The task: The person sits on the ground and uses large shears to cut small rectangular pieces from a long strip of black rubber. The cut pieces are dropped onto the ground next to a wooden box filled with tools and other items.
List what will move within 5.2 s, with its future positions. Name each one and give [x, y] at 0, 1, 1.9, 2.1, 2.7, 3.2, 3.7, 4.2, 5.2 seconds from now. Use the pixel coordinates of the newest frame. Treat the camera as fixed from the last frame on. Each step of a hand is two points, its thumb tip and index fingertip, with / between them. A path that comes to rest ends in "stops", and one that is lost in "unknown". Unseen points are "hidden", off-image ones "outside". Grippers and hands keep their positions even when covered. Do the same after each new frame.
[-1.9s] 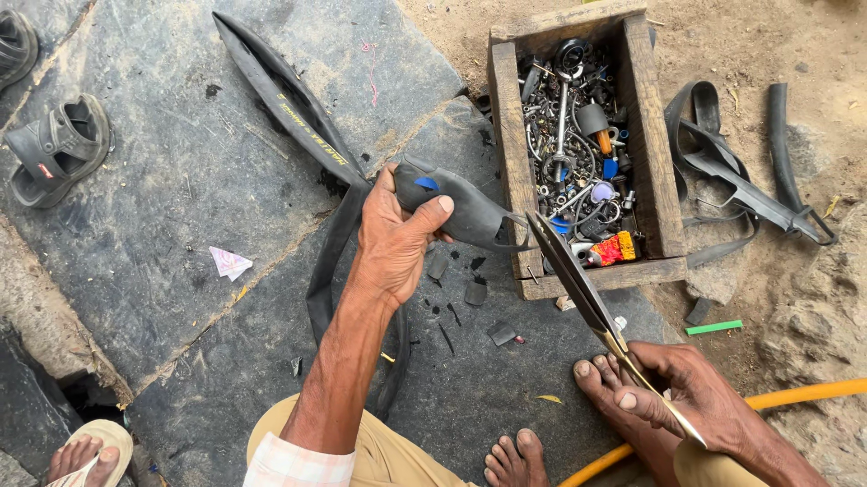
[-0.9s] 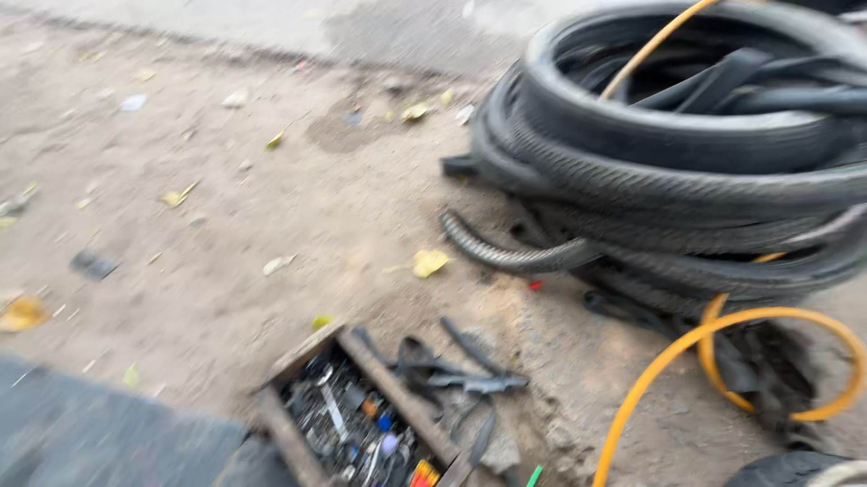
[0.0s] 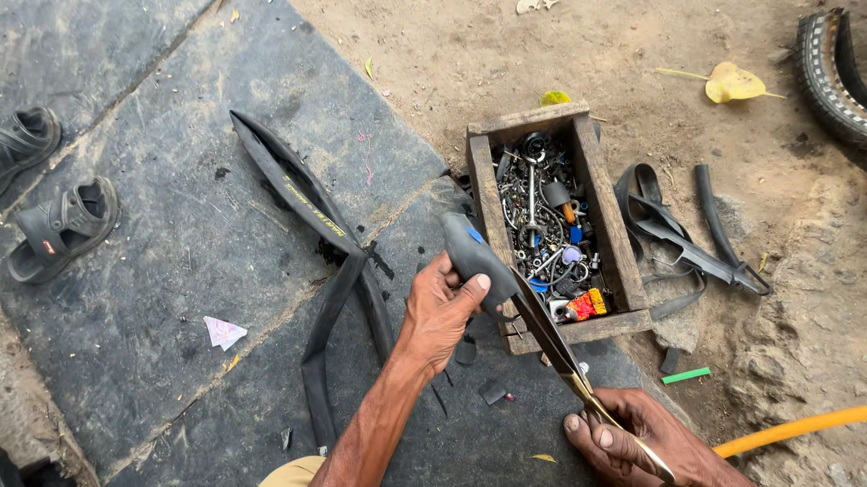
large brass-handled shears: [572, 372] [576, 357] [583, 354] [578, 357] stops
black rubber strip with blue mark: [478, 261] [512, 273] [524, 267] [525, 268] [530, 266] [538, 270] hidden hidden hidden
small black rubber patch: hidden hidden hidden hidden hidden hidden [504, 270] [513, 280] [523, 289]
left hand: [487, 280]/[486, 261] [518, 291]/[511, 260] [516, 284]/[518, 287] [516, 278]/[519, 284] [514, 278]/[518, 286] [512, 279]/[516, 286] [501, 272]/[507, 277] [515, 280]/[515, 288] [525, 287]/[526, 294]
right hand: [573, 419]/[588, 434] [593, 412]/[597, 425] [590, 401]/[600, 418] [587, 404]/[602, 421] [579, 411]/[593, 427] [587, 409]/[595, 426] [583, 424]/[597, 430] [586, 417]/[593, 432] [586, 411]/[591, 425]

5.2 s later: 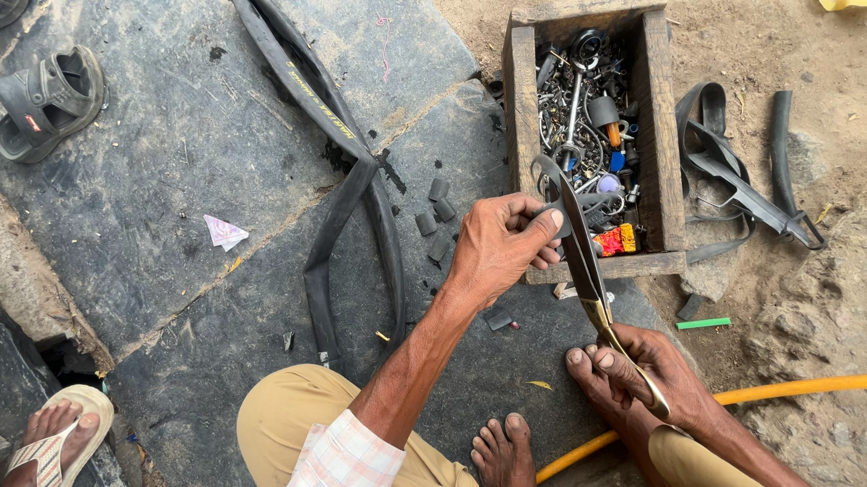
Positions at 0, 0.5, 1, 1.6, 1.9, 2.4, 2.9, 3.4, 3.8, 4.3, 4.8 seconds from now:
left hand: [556, 217]/[555, 226] [555, 221]/[558, 231] [545, 205]/[547, 214] [556, 210]/[555, 218] [561, 211]/[558, 221] [556, 210]/[555, 215] [558, 217]/[555, 225] [564, 215]/[564, 224] [569, 221]/[568, 228] [554, 208]/[554, 208] [549, 203]/[552, 203]

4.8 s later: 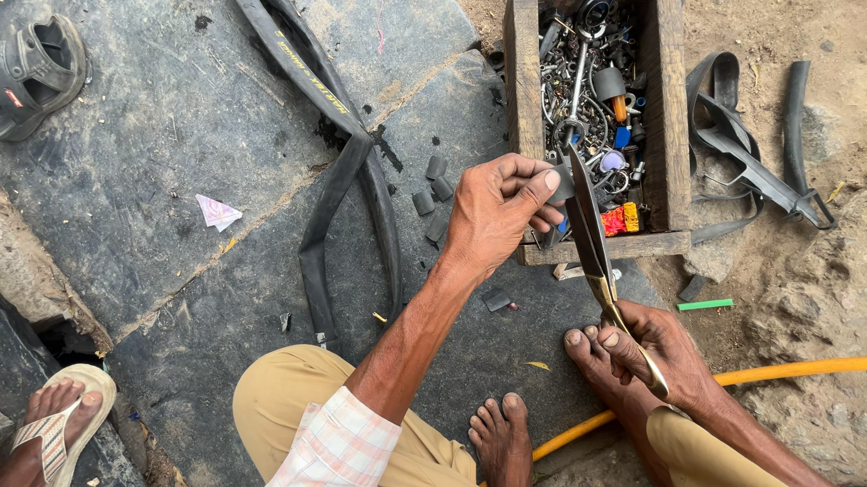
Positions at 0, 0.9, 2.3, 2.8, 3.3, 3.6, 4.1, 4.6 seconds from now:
large brass-handled shears: [599, 279] [642, 263] [624, 279] [647, 259] [636, 257] [642, 256] [624, 266] [597, 280]
small black rubber patch: [558, 185] [568, 209] [559, 232] [581, 223] [563, 202] [559, 207] [561, 215] [555, 202]
left hand: [551, 177]/[555, 176] [568, 210]/[574, 195] [578, 247]/[579, 235] [577, 225]/[571, 210] [550, 191]/[578, 191] [531, 171]/[573, 197] [563, 215]/[561, 218] [555, 199]/[556, 199]
right hand: [597, 330]/[601, 348] [613, 325]/[645, 324] [587, 335]/[653, 321] [621, 311]/[647, 322] [632, 306]/[630, 327] [638, 301]/[632, 323] [630, 316]/[630, 339] [610, 340]/[609, 350]

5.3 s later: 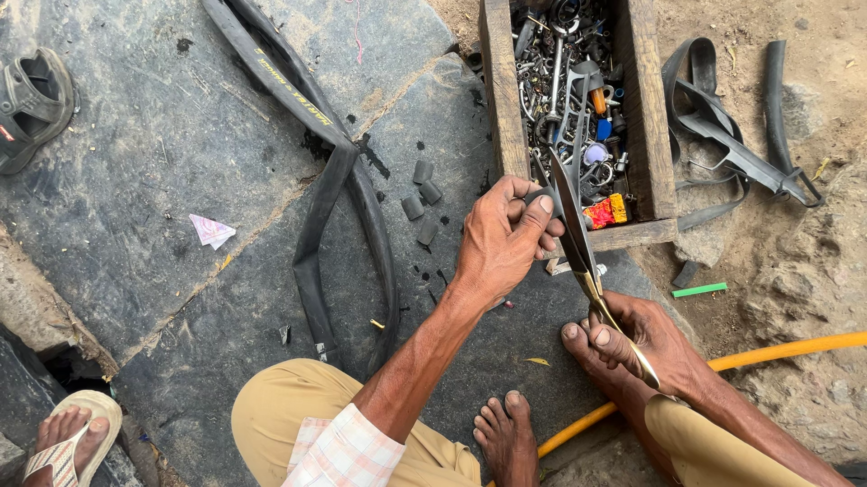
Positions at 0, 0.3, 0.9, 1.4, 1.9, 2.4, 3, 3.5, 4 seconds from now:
large brass-handled shears: [585, 275] [585, 275] [587, 273] [589, 267] [621, 249] [679, 228] [684, 228] [592, 273] [579, 284]
black rubber strip with blue mark: [572, 142] [572, 142] [572, 142] [572, 142] [572, 142] [572, 142] [529, 149] [494, 155] [511, 180]
left hand: [547, 202]/[548, 202] [547, 202]/[548, 202] [549, 200]/[549, 203] [547, 193]/[550, 193] [394, 179]/[403, 176] [421, 163]/[418, 161] [554, 180]/[561, 165] [463, 146]/[463, 127] [494, 173]/[493, 150]
right hand: [592, 333]/[596, 339] [589, 330]/[598, 339] [575, 327]/[595, 347] [593, 320]/[599, 336] [618, 300]/[625, 322] [657, 273]/[652, 301] [661, 269]/[653, 301] [612, 340]/[612, 344] [590, 345]/[595, 355]

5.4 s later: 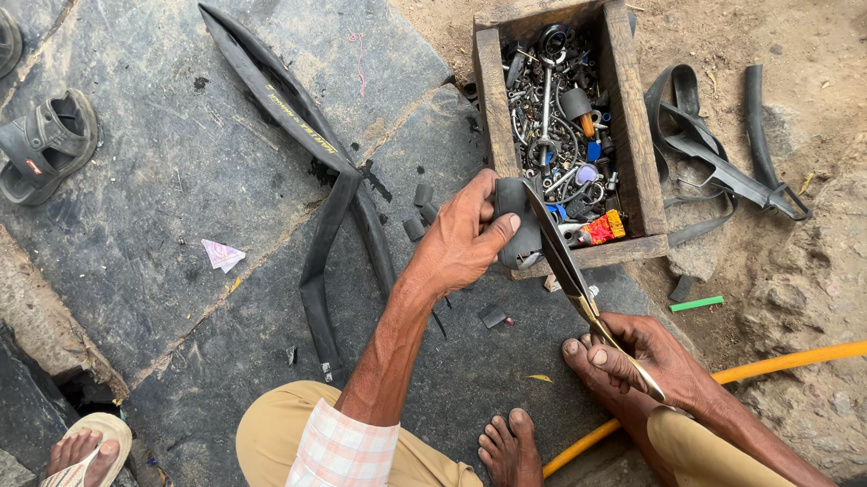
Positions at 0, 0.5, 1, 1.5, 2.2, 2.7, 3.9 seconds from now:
large brass-handled shears: [581, 299] [608, 263] [588, 278] [582, 280] stops
black rubber strip with blue mark: [516, 221] [575, 150] [525, 168] [518, 180] [513, 183] [517, 188] [511, 190]
left hand: [514, 219]/[511, 200] [564, 224]/[576, 252] [514, 189]/[516, 180] [501, 187]/[490, 172] [512, 197]/[479, 192] [515, 200]/[485, 193] [510, 199]/[482, 170]
right hand: [585, 353]/[593, 360] [620, 323]/[622, 338] [587, 335]/[602, 343] [575, 331]/[607, 344] [571, 329]/[593, 348] [578, 331]/[586, 349] [578, 338]/[593, 354]

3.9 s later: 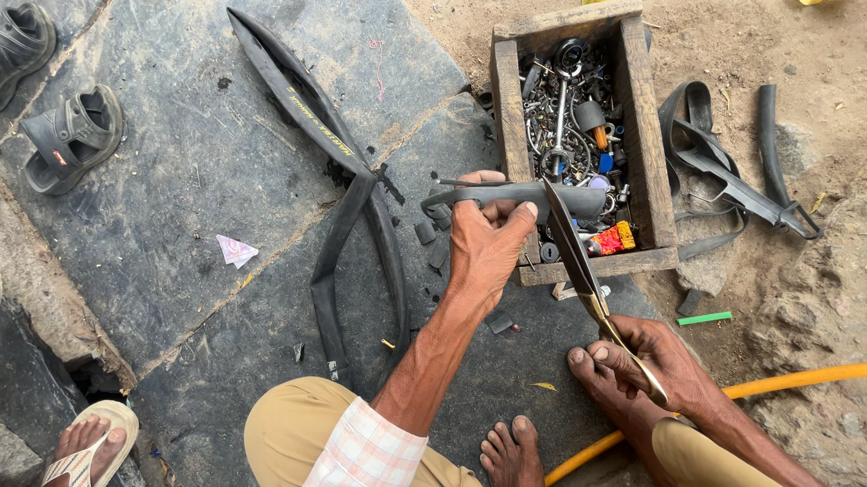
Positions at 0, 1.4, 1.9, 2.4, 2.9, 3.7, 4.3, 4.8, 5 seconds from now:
large brass-handled shears: [592, 298] [619, 275] [601, 286] [590, 296] [591, 301] [591, 300] [595, 295] stops
black rubber strip with blue mark: [528, 200] [584, 158] [560, 168] [548, 191] hidden hidden hidden hidden hidden
small black rubber patch: hidden hidden hidden hidden [530, 198] [541, 205] [558, 220] [552, 213] [552, 214]
left hand: [528, 209]/[501, 179] [62, 267]/[150, 192] [559, 203]/[551, 187] [535, 191]/[540, 197] [532, 193]/[532, 196] [543, 201]/[544, 207] [558, 212]/[559, 221] [551, 205]/[556, 212] [549, 205]/[554, 212]
right hand: [590, 349]/[605, 366] [623, 321]/[627, 357] [609, 334]/[609, 362] [594, 345]/[604, 370] [592, 351]/[605, 370] [593, 348]/[603, 371] [603, 344]/[608, 368] stops

